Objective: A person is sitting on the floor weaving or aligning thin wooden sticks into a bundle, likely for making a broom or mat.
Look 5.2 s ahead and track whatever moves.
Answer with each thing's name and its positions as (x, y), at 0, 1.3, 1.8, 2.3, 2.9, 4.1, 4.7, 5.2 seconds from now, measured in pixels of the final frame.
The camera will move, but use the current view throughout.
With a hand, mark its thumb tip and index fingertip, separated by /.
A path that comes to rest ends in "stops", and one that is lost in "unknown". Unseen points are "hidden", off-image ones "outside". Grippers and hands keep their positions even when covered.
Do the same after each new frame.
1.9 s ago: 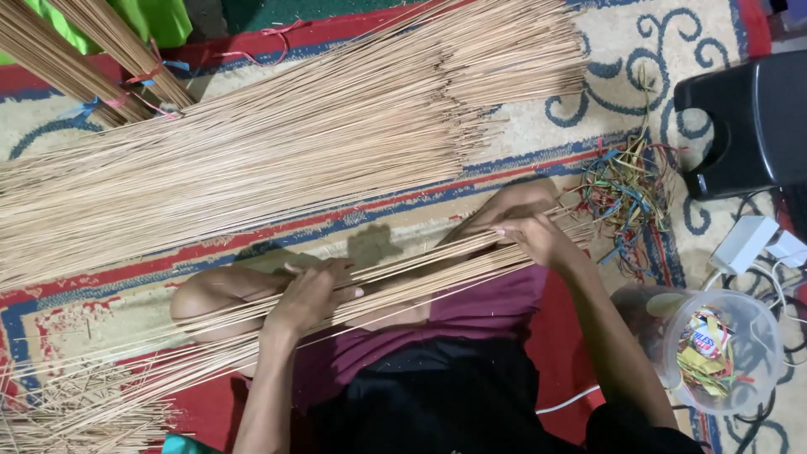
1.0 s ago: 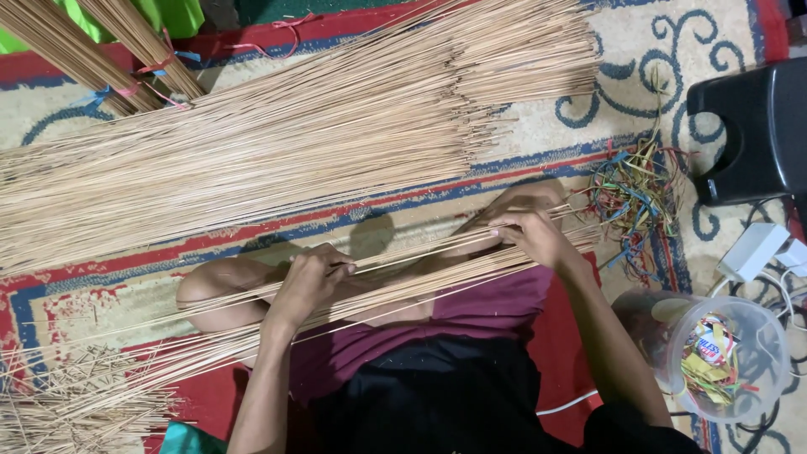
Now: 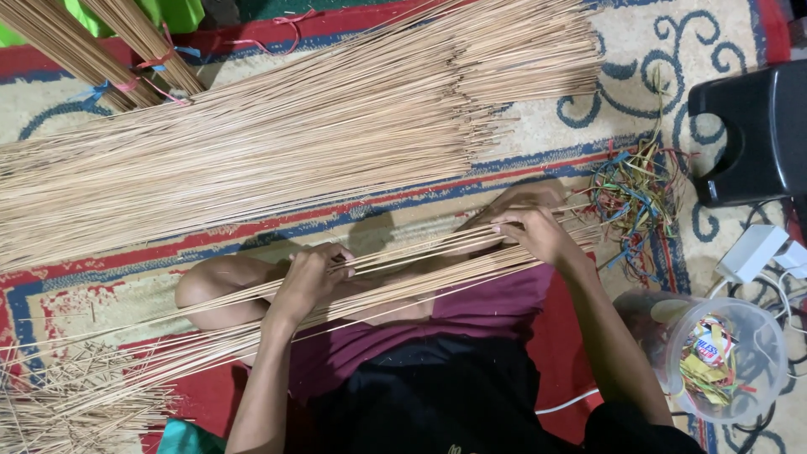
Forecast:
single long thin wooden stick: hidden hidden hidden (342, 171) (380, 173) (480, 198) (492, 237) (518, 236)
left hand: (350, 279)/(351, 265) (353, 271)/(349, 267) (301, 204)/(301, 201) (284, 195)/(284, 194) (310, 159)/(343, 179) (323, 251)/(342, 241) (346, 276)/(342, 267) (349, 261)/(349, 255)
right hand: (498, 231)/(493, 230) (476, 226)/(468, 205) (399, 143)/(400, 142) (424, 140)/(425, 138) (444, 186)/(434, 152) (444, 196)/(431, 206) (473, 231)/(462, 234) (439, 235)/(440, 240)

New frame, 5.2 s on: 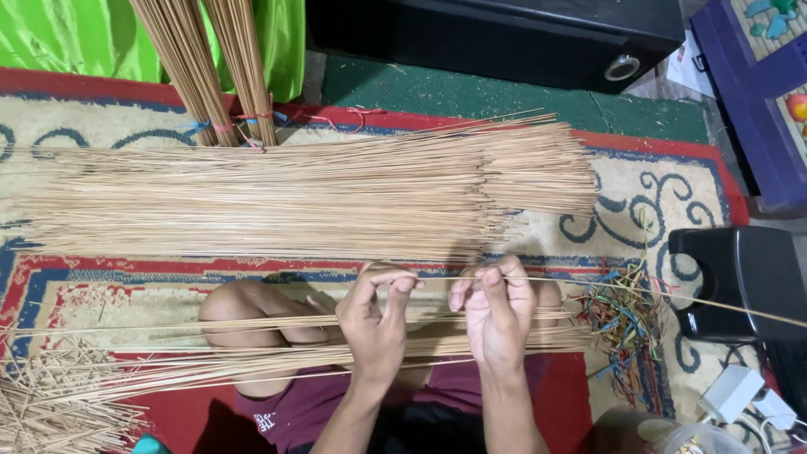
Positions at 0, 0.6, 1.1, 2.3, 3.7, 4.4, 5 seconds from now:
single long thin wooden stick: (555, 280) (566, 267) (569, 265) (580, 274) (559, 270) (565, 280) (534, 278)
left hand: (413, 278)/(413, 275) (405, 269)/(416, 271) (416, 272)/(412, 263) (417, 268)/(431, 266) (398, 259)/(401, 258) (409, 255)/(418, 259) (399, 258)/(409, 263)
right hand: (490, 273)/(489, 278) (487, 259)/(480, 265) (484, 263)/(482, 264) (488, 260)/(479, 269) (446, 261)/(450, 231) (479, 258)/(486, 233) (463, 258)/(472, 232)

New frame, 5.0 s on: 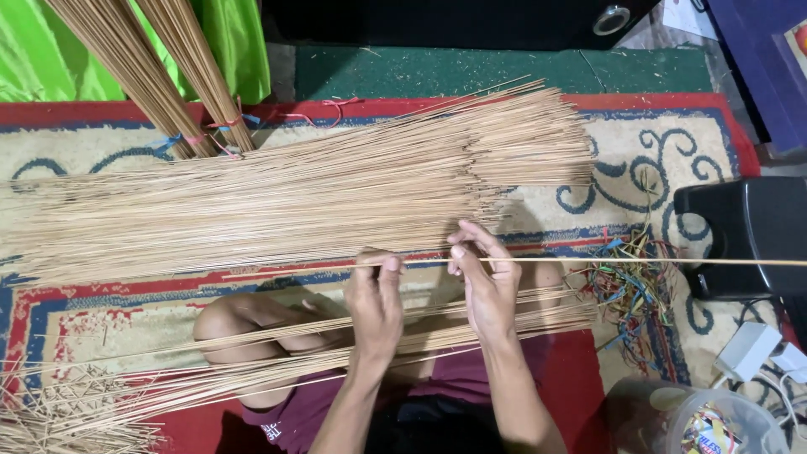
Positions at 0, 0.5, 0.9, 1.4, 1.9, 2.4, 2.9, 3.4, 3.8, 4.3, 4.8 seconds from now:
single long thin wooden stick: (530, 261) (502, 255) (480, 258) (446, 256) (417, 262) (388, 262) (424, 259) (402, 261) (384, 263) (404, 257) (382, 262)
left hand: (390, 257)/(400, 261) (378, 264)/(390, 263) (374, 260)/(384, 259) (369, 259)/(383, 259) (369, 258)/(380, 267) (348, 259)/(365, 265) (375, 260)/(381, 268) (358, 255)/(374, 258) (358, 256)/(373, 259) (376, 249)/(391, 256) (363, 254)/(380, 260)
right hand: (455, 249)/(461, 222) (466, 244)/(470, 213) (466, 246)/(469, 215) (446, 249)/(447, 222) (456, 248)/(449, 234) (457, 248)/(451, 228) (456, 255)/(453, 230) (467, 246)/(463, 224) (469, 247)/(465, 221) (467, 239)/(465, 215) (463, 246)/(460, 221)

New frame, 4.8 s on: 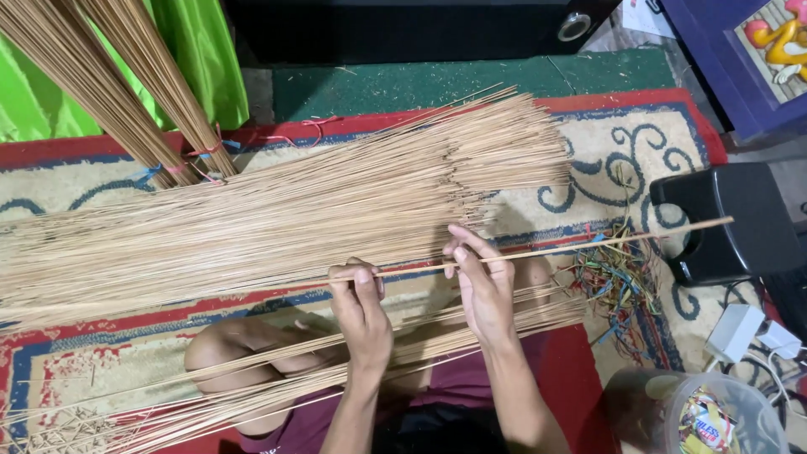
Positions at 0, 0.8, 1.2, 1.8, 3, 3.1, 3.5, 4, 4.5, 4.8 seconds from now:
single long thin wooden stick: (378, 275) (392, 281) (403, 271) (392, 272) (380, 284) (367, 290) (368, 284) (352, 285) (361, 286) (345, 281)
left hand: (359, 268)/(376, 272) (402, 275)/(414, 275) (313, 287)/(318, 249) (211, 296)/(228, 289) (359, 281)/(377, 284) (357, 279)/(375, 284) (355, 279)/(371, 281) (348, 275)/(364, 277) (355, 279)/(368, 283) (343, 278)/(358, 279)
right hand: (456, 251)/(451, 227) (452, 265)/(448, 268) (478, 251)/(481, 257) (496, 246)/(497, 254) (439, 266)/(431, 274) (443, 266)/(434, 274) (437, 266)/(429, 263) (460, 261)/(447, 252) (435, 263)/(435, 240) (445, 259)/(445, 237)

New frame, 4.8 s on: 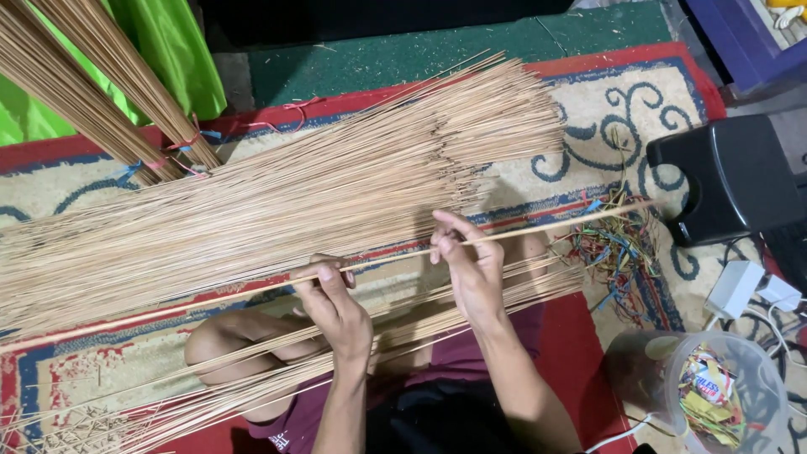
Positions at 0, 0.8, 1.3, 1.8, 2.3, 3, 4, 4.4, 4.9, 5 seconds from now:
single long thin wooden stick: (330, 271) (312, 292) (322, 297) (326, 285) (314, 291) (316, 299) (318, 298) (328, 293) (308, 316) (308, 312)
left hand: (327, 268)/(343, 269) (381, 276)/(381, 280) (372, 276)/(391, 274) (336, 276)/(359, 275) (359, 273)/(375, 276) (367, 274)/(384, 277) (365, 277)/(381, 280) (362, 278)/(378, 279) (384, 278)/(398, 281) (384, 278)/(397, 281)
right hand: (433, 241)/(433, 218) (465, 244)/(454, 249) (439, 254)/(428, 261) (441, 252)/(424, 252) (427, 268)/(417, 257) (427, 263)/(415, 269) (423, 270)/(415, 274) (415, 272)/(411, 273) (428, 256)/(425, 264) (431, 254)/(428, 265)

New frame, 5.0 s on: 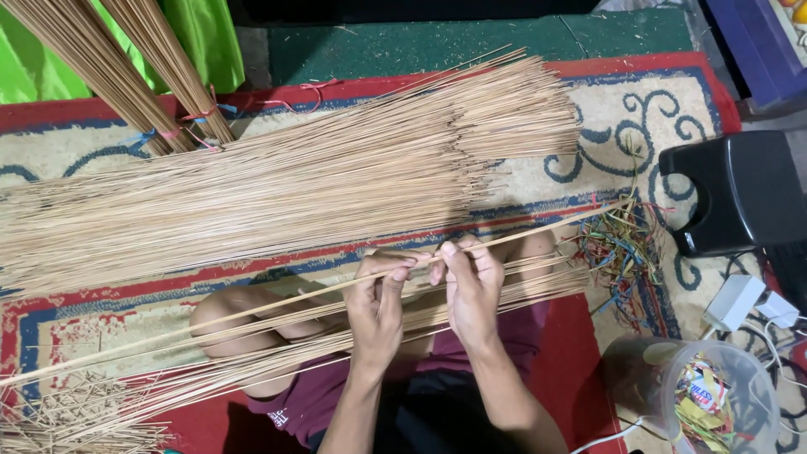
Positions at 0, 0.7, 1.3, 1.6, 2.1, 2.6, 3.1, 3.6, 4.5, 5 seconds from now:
single long thin wooden stick: (323, 291) (329, 295) (333, 289) (340, 282) (351, 274) (350, 275) (355, 276) (347, 282) (361, 275) (368, 275)
left hand: (403, 264)/(415, 268) (408, 262)/(410, 262) (399, 264)/(400, 265) (375, 265)/(399, 263) (358, 263)/(384, 264) (416, 267)/(399, 266) (423, 271)/(406, 260) (415, 270)/(415, 270) (384, 266)/(410, 269) (385, 267)/(403, 256)
right hand: (448, 245)/(445, 255) (435, 253)/(439, 258) (428, 257)/(419, 264) (429, 257)/(419, 268) (447, 251)/(432, 263) (442, 251)/(428, 266) (446, 262)/(432, 267) (446, 264)/(433, 273) (421, 272)/(418, 282) (449, 251)/(437, 261)

